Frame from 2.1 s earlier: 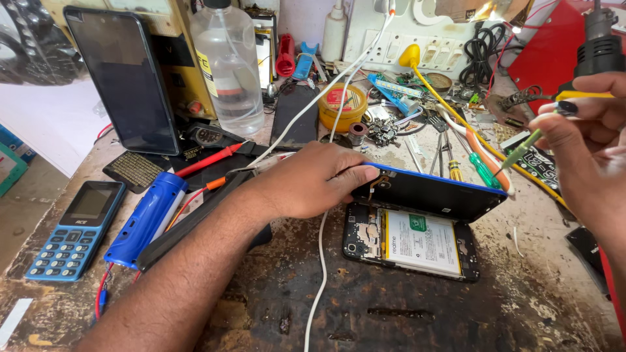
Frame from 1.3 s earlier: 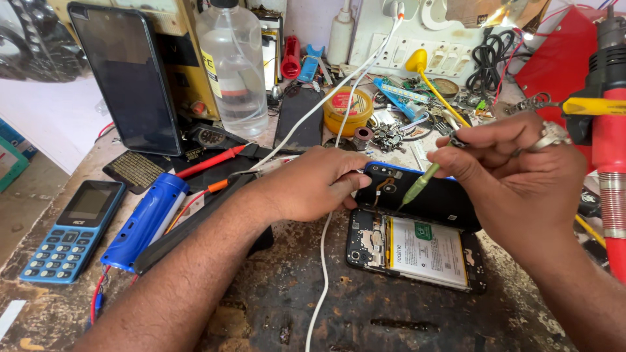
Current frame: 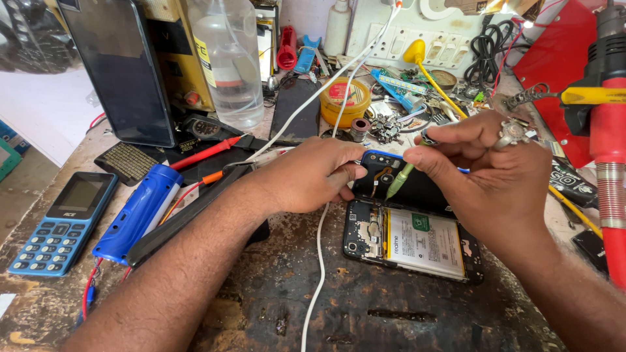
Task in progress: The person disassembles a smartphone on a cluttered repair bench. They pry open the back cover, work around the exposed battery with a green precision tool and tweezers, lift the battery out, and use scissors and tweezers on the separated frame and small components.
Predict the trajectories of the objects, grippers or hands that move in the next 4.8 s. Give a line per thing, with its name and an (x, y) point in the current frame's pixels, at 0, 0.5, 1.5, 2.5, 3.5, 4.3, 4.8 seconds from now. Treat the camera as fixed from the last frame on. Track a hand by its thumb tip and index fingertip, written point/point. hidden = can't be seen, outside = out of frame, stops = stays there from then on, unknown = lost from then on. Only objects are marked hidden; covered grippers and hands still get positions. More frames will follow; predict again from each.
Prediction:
blue phone back cover: (417, 186) (411, 186) (410, 186) (377, 174) (378, 174) (372, 173) (379, 176)
left hand: (357, 172)/(359, 175) (363, 172)/(360, 175) (359, 171)/(364, 173) (360, 173)/(365, 170) (351, 169)/(369, 162) stops
right hand: (418, 153)/(428, 141) (410, 168)/(426, 138) (409, 163)/(427, 137) (399, 184)/(399, 161) (404, 173)/(425, 148) (390, 199)/(406, 149) (411, 173)/(428, 128)

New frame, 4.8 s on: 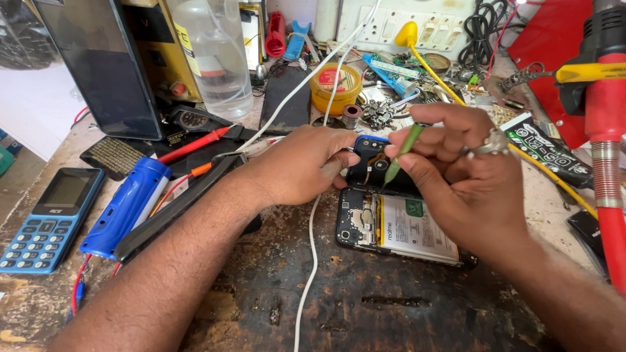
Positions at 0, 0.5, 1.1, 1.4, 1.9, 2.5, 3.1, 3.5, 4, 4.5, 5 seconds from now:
blue phone back cover: (375, 164) (368, 162) (368, 162) (381, 161) (379, 156) (376, 157) (371, 155) (367, 157) (367, 157) (413, 172) (412, 180)
green precision screwdriver: (401, 156) (394, 169) (393, 171) (404, 173) (393, 190) (388, 186) (387, 182) (384, 187) (393, 173) (447, 133) (466, 142)
left hand: (342, 159)/(365, 148) (342, 159)/(365, 148) (343, 160)/(367, 150) (343, 158)/(365, 149) (340, 161)/(364, 150) (342, 162)/(364, 151) (344, 160)/(363, 152) (345, 160)/(368, 150) (344, 158)/(363, 150) (347, 157)/(356, 156) (337, 171)/(341, 175)
right hand: (406, 160)/(422, 113) (402, 176)/(419, 196) (398, 179)/(395, 168) (394, 189)/(413, 144) (404, 190)/(406, 160) (395, 200)/(397, 153) (388, 207)/(398, 154) (388, 201)/(389, 155) (395, 190)/(404, 130) (458, 156)/(444, 141) (476, 156)/(477, 139)

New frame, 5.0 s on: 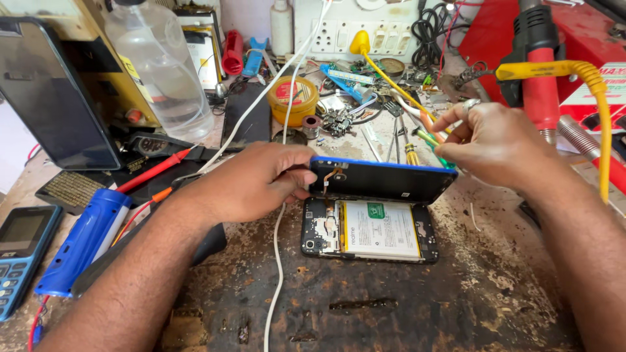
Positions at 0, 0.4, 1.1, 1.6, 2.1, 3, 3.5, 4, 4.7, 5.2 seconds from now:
blue phone back cover: (381, 181) (386, 189) (396, 177) (397, 175) (387, 173) (395, 168) stops
green precision screwdriver: (428, 140) (435, 165) (450, 187) stops
black metal tweezers: (394, 142) (394, 142) (417, 96) (479, 229) (412, 188) (425, 233) (420, 238) (420, 239) (416, 241) (414, 246)
left hand: (309, 180)/(314, 183) (312, 193)/(299, 192) (319, 174)/(315, 174) (322, 173)/(312, 175) (315, 172)/(315, 174) (324, 169)/(314, 174) stops
right hand: (443, 151)/(443, 134) (419, 145)/(428, 137) (447, 68)/(462, 46) (482, 239)/(497, 223) (424, 190)/(427, 181) (393, 231)/(394, 211) (389, 235)/(389, 226) (386, 234)/(389, 228) (381, 234)/(388, 230) (381, 237)/(390, 234)

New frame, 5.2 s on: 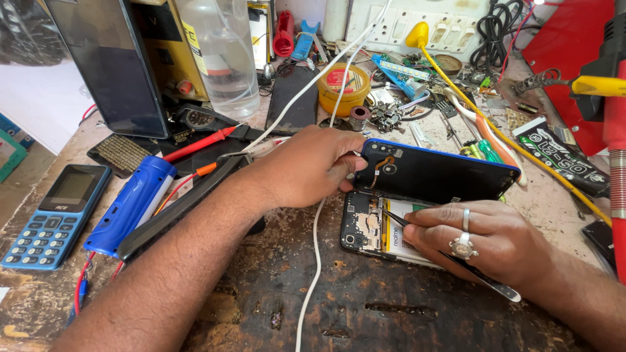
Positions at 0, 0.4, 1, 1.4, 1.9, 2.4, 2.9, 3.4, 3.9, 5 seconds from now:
blue phone back cover: (435, 174) (435, 174) (436, 175) (435, 175) (435, 175) (437, 206) (438, 209) (437, 185) (420, 175) (436, 174)
black metal tweezers: (452, 256) (452, 257) (454, 263) (457, 265) (499, 252) (518, 172) (477, 176) (484, 199) (491, 224) (467, 213)
small metal bracket: (380, 208) (381, 209) (380, 210) (382, 210) (415, 184) (422, 141) (401, 170) stops
left hand: (358, 163)/(350, 165) (354, 163)/(350, 165) (351, 164)/(354, 166) (358, 164)/(353, 167) (351, 165)/(348, 169) (348, 197)/(357, 190) (350, 202)/(362, 192) (356, 176)/(355, 173) (358, 173)/(367, 170) (360, 173)/(362, 172)
right hand: (411, 241)/(421, 239) (411, 242)/(419, 239) (415, 245)/(419, 240) (416, 247)/(421, 242) (459, 234)/(472, 231) (473, 171)/(466, 154) (444, 185)/(439, 169) (522, 158)/(487, 159) (428, 231)/(432, 222) (418, 232)/(416, 218)

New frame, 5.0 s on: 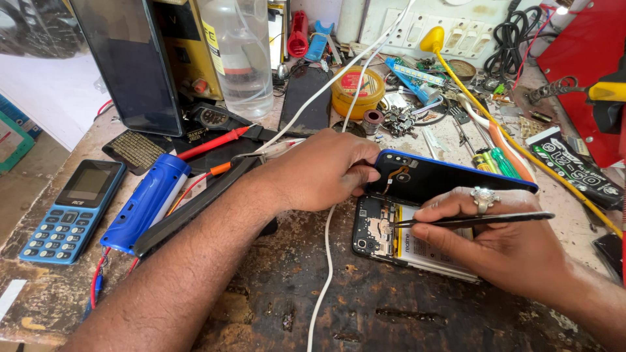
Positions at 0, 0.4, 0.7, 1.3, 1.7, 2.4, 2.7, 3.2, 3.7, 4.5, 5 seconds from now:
blue phone back cover: (445, 180) (445, 180) (447, 179) (451, 216) (450, 216) (453, 193) (453, 190) (453, 195) (448, 176) (437, 140) (452, 132)
black metal tweezers: (474, 220) (472, 221) (471, 219) (521, 135) (487, 149) (474, 263) (469, 263) (450, 284) (577, 210) (618, 159) (554, 150)
left hand: (369, 176)/(370, 175) (366, 176)/(371, 175) (368, 176)/(371, 176) (365, 209)/(369, 196) (359, 207)/(367, 196) (369, 191)/(368, 180) (370, 189)/(367, 180) (370, 189)/(363, 181) (373, 150)/(371, 148) (351, 126)/(360, 128) (366, 150)/(366, 132)
right hand: (425, 237)/(423, 223) (426, 237)/(419, 223) (424, 236)/(419, 225) (472, 150)/(472, 143) (447, 167)/(449, 160) (429, 256)/(425, 242) (422, 257)/(413, 242) (431, 268)/(412, 247) (513, 185)/(523, 157) (554, 117)/(544, 124) (505, 141)/(510, 138)

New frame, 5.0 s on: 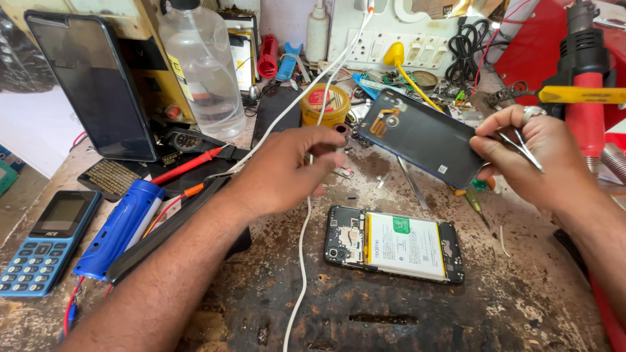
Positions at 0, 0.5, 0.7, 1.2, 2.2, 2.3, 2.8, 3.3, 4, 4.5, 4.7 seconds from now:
blue phone back cover: (423, 138) (426, 148) (424, 156) (424, 152) (415, 140) stops
opened smartphone body with battery: (394, 244) (394, 244) (397, 246) (397, 246) (381, 146) (378, 148) (423, 283) (414, 260) (414, 257) stops
black metal tweezers: (521, 149) (500, 158) (514, 154) (498, 156) (414, 243) (426, 236) (451, 201) (416, 193) (404, 197) (456, 160) (444, 164)
small metal bracket: (381, 181) (381, 181) (381, 181) (381, 181) hidden hidden (385, 181) (399, 141) (397, 140) (399, 135) (399, 135)
left hand: (343, 161)/(343, 143) (346, 295)/(354, 201) (353, 295)/(354, 211) (373, 282)/(374, 209) (344, 197)/(332, 123) (344, 199)/(335, 124) (385, 320)/(393, 236) (389, 297)/(386, 225) (385, 303)/(398, 219) (368, 290)/(378, 201) (365, 290)/(377, 203)
right hand: (476, 143)/(480, 140) (473, 157)/(484, 152) (477, 150)/(482, 146) (467, 154)/(483, 146) (384, 282)/(381, 226) (390, 265)/(391, 216) (410, 184)/(422, 185) (391, 184)/(396, 180) (385, 191)/(390, 175) (423, 145)/(432, 143) (421, 153)/(429, 148)

